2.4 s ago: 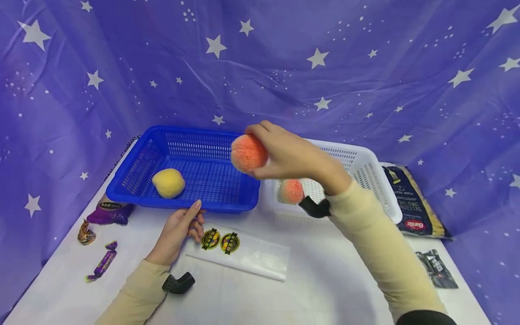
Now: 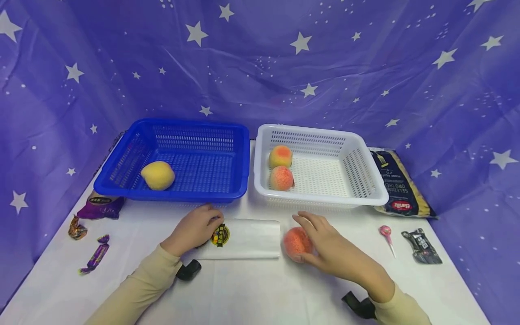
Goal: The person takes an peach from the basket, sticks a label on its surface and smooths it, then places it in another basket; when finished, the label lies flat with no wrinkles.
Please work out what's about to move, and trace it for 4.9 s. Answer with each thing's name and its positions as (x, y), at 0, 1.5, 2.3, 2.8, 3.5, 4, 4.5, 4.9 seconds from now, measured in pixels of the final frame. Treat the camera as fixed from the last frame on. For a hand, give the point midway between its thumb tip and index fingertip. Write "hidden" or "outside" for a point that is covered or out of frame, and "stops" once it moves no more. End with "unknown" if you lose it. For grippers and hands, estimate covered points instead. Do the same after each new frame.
pink-red peach: (297, 244) (319, 239) (319, 239) (319, 239) (319, 239) (333, 245) (324, 237) (292, 228)
round black and gold label: (219, 235) (231, 238) hidden hidden (308, 213) (334, 207) (338, 207) (312, 223)
round black and gold label: hidden (213, 249) (212, 245) (202, 244) stops
glossy white label backing sheet: (232, 239) (241, 233) (238, 227) (232, 232) (241, 236) stops
left hand: (223, 224) (231, 228) (229, 217) (219, 216) (294, 230) (336, 240) (320, 236) (293, 230)
right hand: (296, 239) (238, 235) (236, 240) (243, 248) (322, 223) (349, 217) (351, 217) (329, 227)

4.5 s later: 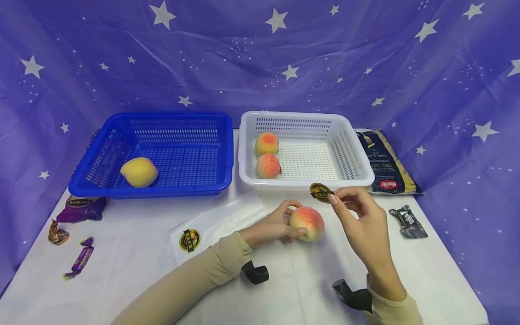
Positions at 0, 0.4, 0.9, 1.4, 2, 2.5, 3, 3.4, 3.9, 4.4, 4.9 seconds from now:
pink-red peach: (306, 224) (271, 218) (266, 221) (269, 223) (270, 222) (270, 223) (270, 222) (265, 209) (276, 148) (299, 136) (295, 142)
round black and gold label: (322, 192) (297, 210) (278, 221) (279, 225) (275, 225) (273, 225) (272, 220) (266, 205) (283, 152) (306, 139) (302, 143)
left hand: (307, 222) (280, 219) (277, 222) (279, 227) (271, 209) (269, 209) (274, 213) (268, 200) (283, 145) (305, 135) (300, 142)
right hand: (336, 201) (313, 213) (294, 222) (292, 220) (288, 219) (284, 221) (287, 216) (342, 176) (358, 164) stops

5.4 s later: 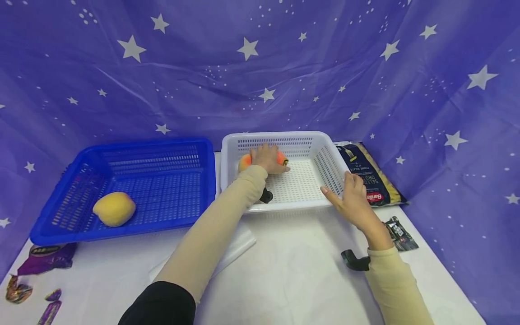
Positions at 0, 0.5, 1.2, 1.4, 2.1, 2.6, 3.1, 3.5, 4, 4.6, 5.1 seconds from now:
yellow peach with red blush: (115, 209) (115, 209) (115, 209) (115, 209) (115, 209) (105, 206) (105, 207) (105, 208) (117, 197) (261, 269) (277, 268)
left hand: (285, 156) (252, 156) (138, 238) (134, 233) (136, 233) (136, 236) (134, 235) (134, 237) (136, 236) stops
right hand: (341, 180) (340, 180) (341, 180) (336, 179) (179, 190) (104, 205) (100, 208) (103, 210) (115, 203) (260, 273) (276, 272)

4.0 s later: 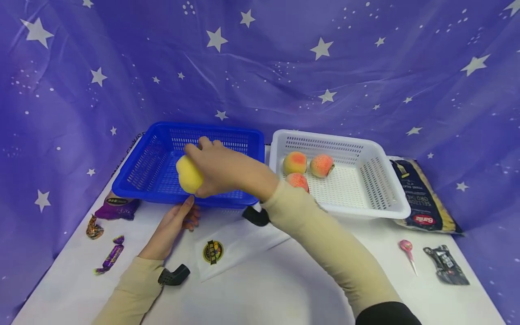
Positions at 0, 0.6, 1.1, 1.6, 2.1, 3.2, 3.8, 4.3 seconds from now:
yellow peach with red blush: (193, 173) (308, 263) (319, 266) (316, 266) (318, 265) (335, 261) stops
round black and gold label: (213, 252) (213, 252) (213, 252) (213, 252) (213, 252) (262, 250) (278, 247) (271, 252)
glossy white label backing sheet: (241, 242) (241, 242) (241, 242) (241, 242) (241, 242) (276, 240) (299, 234) (293, 236)
left hand: (193, 210) (194, 208) (195, 207) (203, 220) (209, 243) (269, 223) (291, 214) (285, 222)
right hand: (190, 178) (308, 267) (317, 270) (311, 270) (311, 260) (270, 245) (282, 247) (282, 250)

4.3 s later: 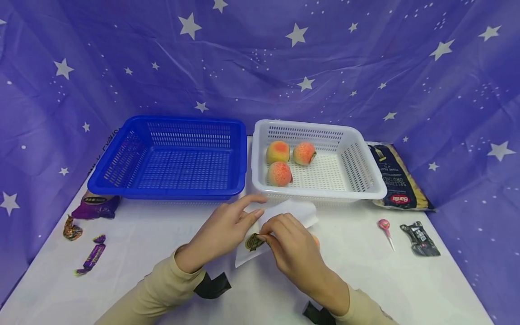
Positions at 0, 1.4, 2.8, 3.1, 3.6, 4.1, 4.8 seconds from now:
yellow peach with red blush: (314, 242) (314, 242) (304, 234) (289, 216) (289, 221) stops
round black and gold label: (255, 241) (303, 224) (324, 213) (313, 224) (297, 232) (294, 235) (292, 232)
glossy white label backing sheet: (275, 223) (210, 242) (211, 225) stops
left hand: (266, 209) (180, 246) (310, 241) (289, 220) (290, 227) (294, 221) (293, 219)
right hand: (262, 237) (319, 235) (343, 222) (332, 224) (313, 227) (307, 230) (301, 230)

